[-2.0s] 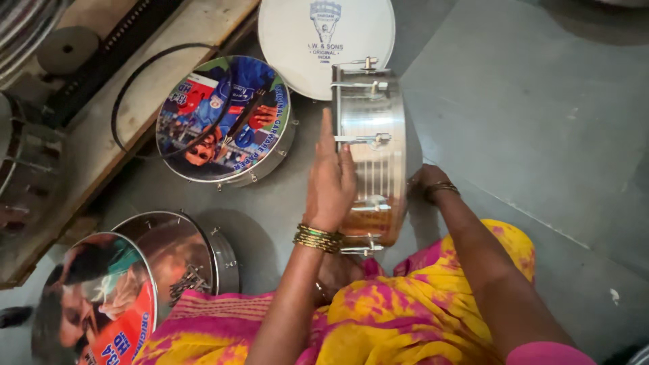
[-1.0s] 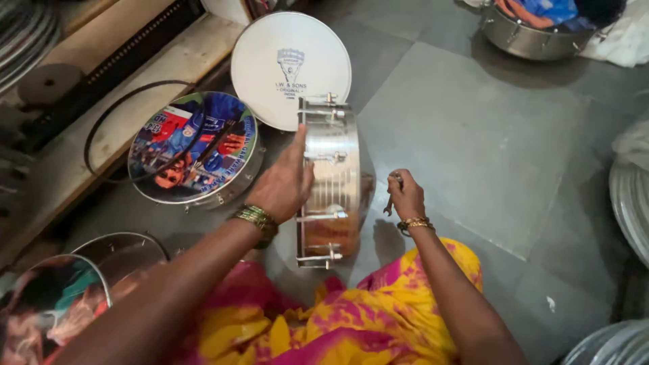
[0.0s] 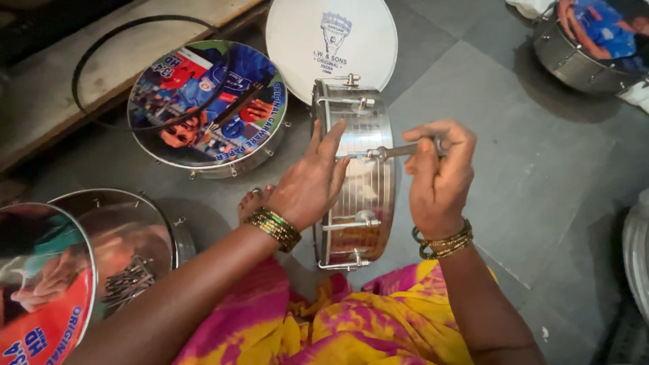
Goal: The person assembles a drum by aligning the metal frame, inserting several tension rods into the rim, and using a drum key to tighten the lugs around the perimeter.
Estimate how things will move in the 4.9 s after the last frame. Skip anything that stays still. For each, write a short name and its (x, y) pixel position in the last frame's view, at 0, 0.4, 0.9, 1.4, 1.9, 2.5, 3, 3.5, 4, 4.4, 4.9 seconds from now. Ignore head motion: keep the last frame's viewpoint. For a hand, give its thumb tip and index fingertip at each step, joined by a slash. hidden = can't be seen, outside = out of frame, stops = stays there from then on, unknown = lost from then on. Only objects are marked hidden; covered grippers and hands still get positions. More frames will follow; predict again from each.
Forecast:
shiny steel drum with tension rods: (354, 174) (355, 177) (363, 181) (361, 170) (356, 170) (358, 171) (358, 170) (359, 159) (350, 167) (356, 168) (359, 164)
small steel wrench: (408, 150) (404, 152) (404, 110) (414, 146) (434, 113) (409, 125) (406, 150) (419, 154) (404, 130) (431, 121) (411, 145)
left hand: (346, 162)/(338, 120) (349, 163)/(340, 116) (349, 159)/(350, 111) (352, 162)/(358, 114) (344, 161)/(347, 113) (345, 161)/(347, 112) (342, 162)/(345, 113) (344, 157)/(345, 106) (347, 162)/(345, 114) stops
right hand: (425, 140)/(433, 129) (408, 142)/(413, 128) (412, 75)/(408, 58) (417, 138)/(428, 118) (450, 91)/(455, 69) (414, 105)/(419, 90) (411, 150)/(416, 141) (429, 156)/(443, 143) (410, 109)/(412, 92) (441, 105)/(452, 89) (417, 138)/(424, 121)

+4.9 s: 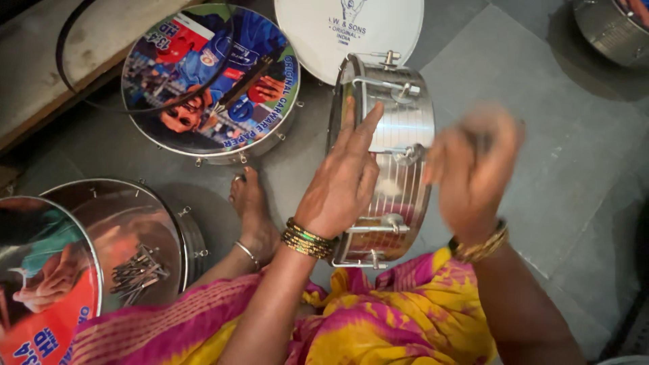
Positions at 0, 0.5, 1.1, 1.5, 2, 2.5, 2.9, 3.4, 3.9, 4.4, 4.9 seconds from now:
shiny steel drum with tension rods: (385, 162) (382, 168) (385, 164) (380, 164) (384, 162) (378, 165) (386, 161) (382, 172) (388, 162) (390, 175) (394, 170)
small steel wrench: (451, 145) (467, 137) (429, 108) (451, 154) (432, 112) (444, 159) (443, 141) (458, 135) (466, 173) (435, 128) (440, 193)
left hand: (367, 160)/(373, 102) (362, 161)/(367, 103) (366, 158)/(373, 99) (363, 158)/(367, 100) (363, 157)/(370, 99) (362, 161)/(366, 101) (366, 162)/(369, 100) (364, 167)/(370, 107) (366, 166)/(376, 104) (381, 177)/(391, 118) (378, 174)/(390, 114)
right hand: (459, 137)/(471, 117) (480, 124)/(499, 105) (429, 67)/(420, 62) (463, 143)/(483, 124) (439, 85)/(439, 63) (455, 151)/(476, 137) (447, 126)/(458, 105) (480, 103)/(487, 83) (477, 171)/(503, 162) (430, 92)/(421, 82) (453, 210)/(456, 216)

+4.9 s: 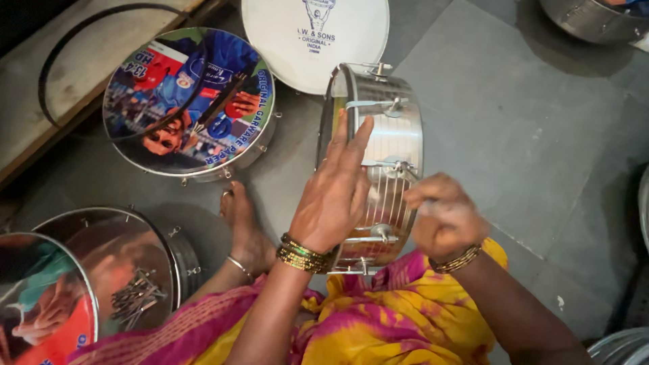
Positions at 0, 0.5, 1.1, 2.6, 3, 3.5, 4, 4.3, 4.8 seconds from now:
shiny steel drum with tension rods: (374, 168) (367, 174) (367, 169) (366, 166) (369, 172) (387, 177) (393, 179) (397, 178) (389, 180)
small steel wrench: (418, 186) (401, 119) (408, 156) (431, 169) (418, 126) (431, 124) (441, 126) (444, 126) (444, 132)
left hand: (360, 175)/(362, 117) (356, 175)/(352, 118) (357, 173)/(355, 115) (352, 171)/(348, 111) (358, 177)/(357, 118) (360, 143)/(345, 94) (397, 116)/(377, 105) (397, 112)/(389, 89) (385, 120)/(386, 74)
right hand: (433, 200)/(434, 205) (396, 82)/(389, 76) (415, 167)/(423, 165) (438, 170)/(454, 160) (425, 91)/(417, 81) (440, 88)/(429, 84) (448, 90)/(436, 84) (453, 92)/(441, 86) (454, 97)/(443, 89)

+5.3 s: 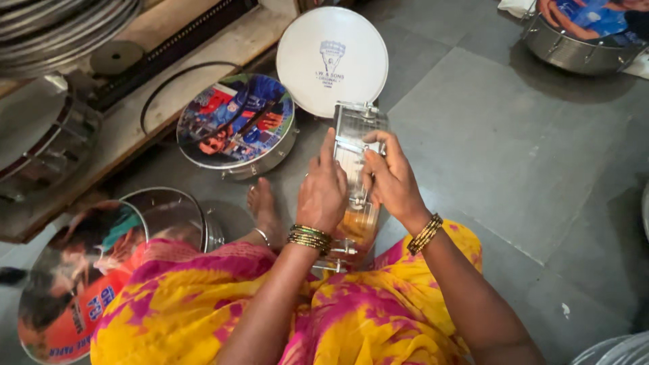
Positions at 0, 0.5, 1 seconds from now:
small steel wrench: (373, 174) (383, 169) (371, 207)
left hand: (340, 168)/(327, 130) (335, 170)/(318, 134) (325, 172)/(302, 138)
right hand: (371, 152)/(366, 143) (386, 141)/(382, 128) (372, 207)/(374, 192)

